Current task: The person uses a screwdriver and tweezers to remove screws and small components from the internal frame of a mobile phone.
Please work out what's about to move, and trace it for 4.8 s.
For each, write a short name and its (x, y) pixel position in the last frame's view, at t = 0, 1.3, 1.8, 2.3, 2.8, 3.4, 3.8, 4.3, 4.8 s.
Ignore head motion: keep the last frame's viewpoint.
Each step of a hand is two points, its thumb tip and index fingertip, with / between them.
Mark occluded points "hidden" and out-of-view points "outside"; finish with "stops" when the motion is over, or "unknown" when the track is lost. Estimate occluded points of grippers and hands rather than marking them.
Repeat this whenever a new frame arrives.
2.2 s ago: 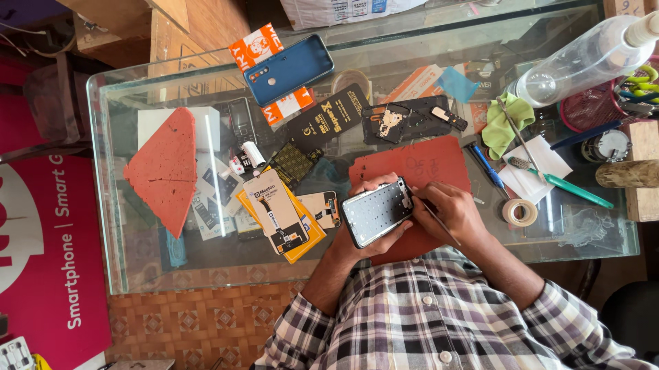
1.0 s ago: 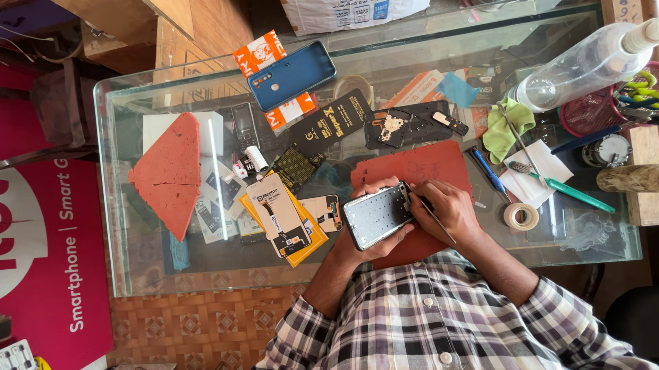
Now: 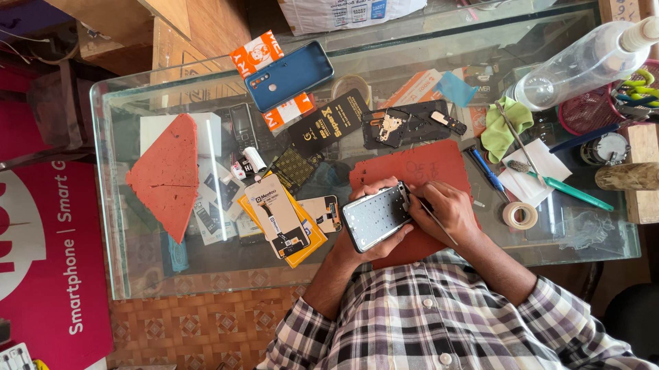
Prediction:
metal tweezers: (432, 217) (430, 216) (429, 215) (430, 213) (429, 213) (429, 217) (428, 215) (443, 237) (448, 239)
left hand: (408, 233)/(396, 191) (409, 233)/(389, 188) (406, 232)/(381, 186) (406, 233)/(385, 186) (404, 232)/(381, 186) (405, 232)/(383, 186) (405, 231)/(384, 186) (406, 227)/(376, 185) (407, 228)/(379, 189)
right hand: (411, 201)/(415, 196) (410, 198)/(415, 195) (408, 198)/(414, 195) (407, 198)/(409, 191) (408, 198)/(411, 192) (408, 202)/(414, 196) (410, 204)/(414, 196) (420, 221)/(429, 219) (423, 223)/(433, 221)

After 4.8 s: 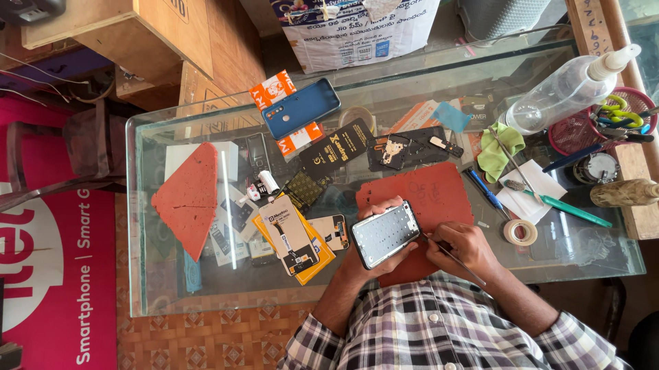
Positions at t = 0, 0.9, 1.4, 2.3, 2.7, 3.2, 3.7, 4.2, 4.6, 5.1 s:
metal tweezers: (454, 259) (435, 232) (435, 232) (434, 231) (433, 230) (438, 229) (452, 253) (443, 240) stops
right hand: (430, 243)/(439, 241) (415, 218)/(417, 211) (412, 217)/(415, 209) (411, 215)/(416, 209) (414, 216)/(420, 211) (414, 219)/(420, 211) (428, 241)/(432, 237) (421, 226)/(424, 221) stops

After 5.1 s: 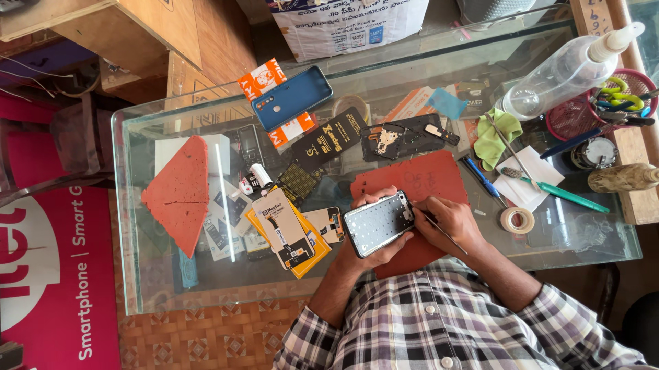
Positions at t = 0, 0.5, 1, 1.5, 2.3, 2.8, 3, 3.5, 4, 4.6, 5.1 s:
metal tweezers: (440, 229) (438, 230) (435, 230) (434, 227) (440, 224) (433, 218) (439, 224) (430, 220) (472, 214) (456, 206) (456, 206)
left hand: (410, 241)/(391, 199) (409, 240)/(390, 198) (409, 239)/(382, 196) (408, 240)/(387, 196) (406, 238)/(378, 197) (408, 240)/(379, 196) (407, 240)/(378, 196) (406, 239)/(382, 195) (409, 240)/(391, 200) (407, 241)/(373, 190) (406, 238)/(361, 190)
right hand: (416, 213)/(421, 210) (415, 214)/(421, 211) (413, 215)/(418, 209) (412, 213)/(420, 210) (413, 214)/(420, 210) (410, 205)/(412, 200) (411, 213)/(417, 208) (408, 208)/(411, 203) (472, 207)/(460, 180) (547, 199)/(552, 186) (547, 181)/(544, 178)

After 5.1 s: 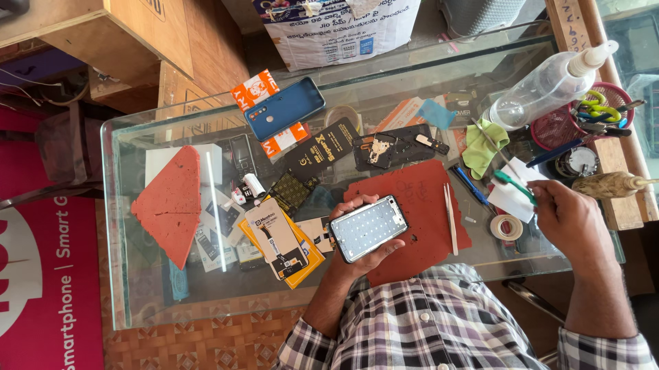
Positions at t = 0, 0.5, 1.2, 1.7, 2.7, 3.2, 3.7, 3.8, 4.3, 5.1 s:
green toothbrush: (535, 199) (468, 213) (431, 234) (420, 226) (440, 263) (420, 224) (440, 243) (429, 232) (434, 240) (440, 239)
left hand: (400, 248)/(355, 201) (397, 238)/(360, 205) (399, 238)/(363, 206) (396, 236)/(358, 204) (398, 236)/(360, 204) (394, 235)/(358, 204) (397, 237)/(361, 205) (400, 236)/(363, 205) (400, 235)/(362, 204) (377, 221)/(356, 197)
right hand: (535, 191)/(533, 188) (470, 232)/(460, 219) (439, 244)/(416, 209) (423, 236)/(405, 197) (449, 276)/(418, 232) (416, 226)/(401, 195) (440, 252)/(420, 220) (429, 239)/(411, 209) (441, 248)/(411, 211) (440, 250)/(420, 215)

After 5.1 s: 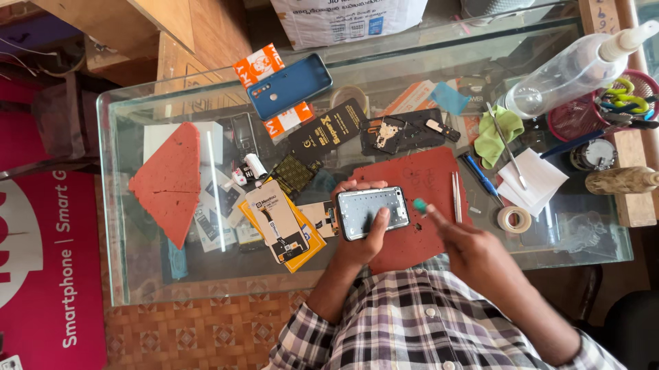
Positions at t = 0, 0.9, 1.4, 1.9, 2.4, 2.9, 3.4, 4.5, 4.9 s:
opened phone frame: (373, 212) (375, 192) (376, 192) (389, 214) (387, 212) (386, 211) (387, 211) (384, 199) (382, 201)
green toothbrush: (449, 231) (442, 227) (438, 220) (444, 211) (410, 195) (442, 245) (463, 266) (450, 250) (447, 260)
left hand: (383, 210)/(363, 185) (378, 182)/(368, 167) (379, 181)/(370, 169) (389, 186)/(387, 194) (382, 185)/(370, 173) (380, 185)/(369, 174) (380, 184)/(371, 170) (378, 182)/(363, 167) (375, 187)/(362, 174)
right hand: (448, 242)/(429, 206) (441, 234)/(418, 202) (431, 226)/(417, 195) (440, 221)/(423, 186) (403, 200)/(389, 166) (451, 257)/(417, 217) (471, 274)/(433, 237) (443, 258)/(422, 219) (444, 261)/(425, 224)

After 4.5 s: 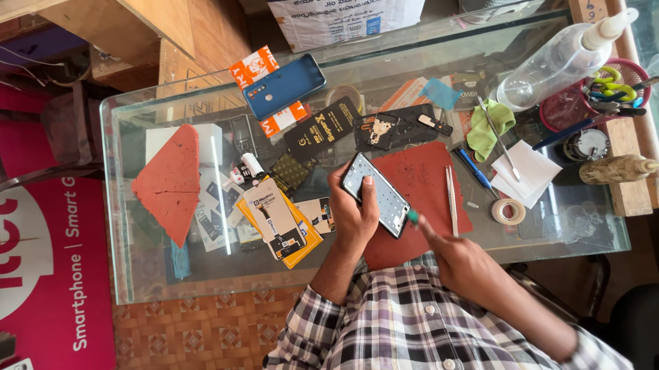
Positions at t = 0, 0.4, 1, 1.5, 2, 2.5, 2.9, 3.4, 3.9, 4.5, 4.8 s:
opened phone frame: (376, 195) (374, 198) (386, 215) (388, 218) (389, 216) (388, 214) (388, 214) (383, 204) (382, 202) (371, 191) (371, 182)
green toothbrush: (442, 244) (440, 253) (432, 210) (411, 199) (422, 216) (453, 270) (447, 261) (450, 257) (447, 256) (488, 210) (511, 182)
left hand: (368, 178)/(354, 165) (366, 184)/(354, 172) (381, 190)/(375, 180) (384, 192)/(374, 179) (384, 189)/(373, 177) (383, 188)/(374, 176) (384, 187)/(374, 175) (373, 185)/(363, 173) (371, 187)/(360, 173) (356, 182)/(337, 171) (357, 196)/(329, 180)
right hand: (436, 252)/(414, 214) (437, 254)/(417, 219) (426, 219)/(411, 183) (407, 206)/(392, 172) (423, 222)/(401, 185) (461, 284)/(431, 241) (437, 280)/(426, 232) (455, 274)/(430, 232) (452, 271)/(430, 224) (486, 231)/(473, 192) (539, 195)/(553, 169)

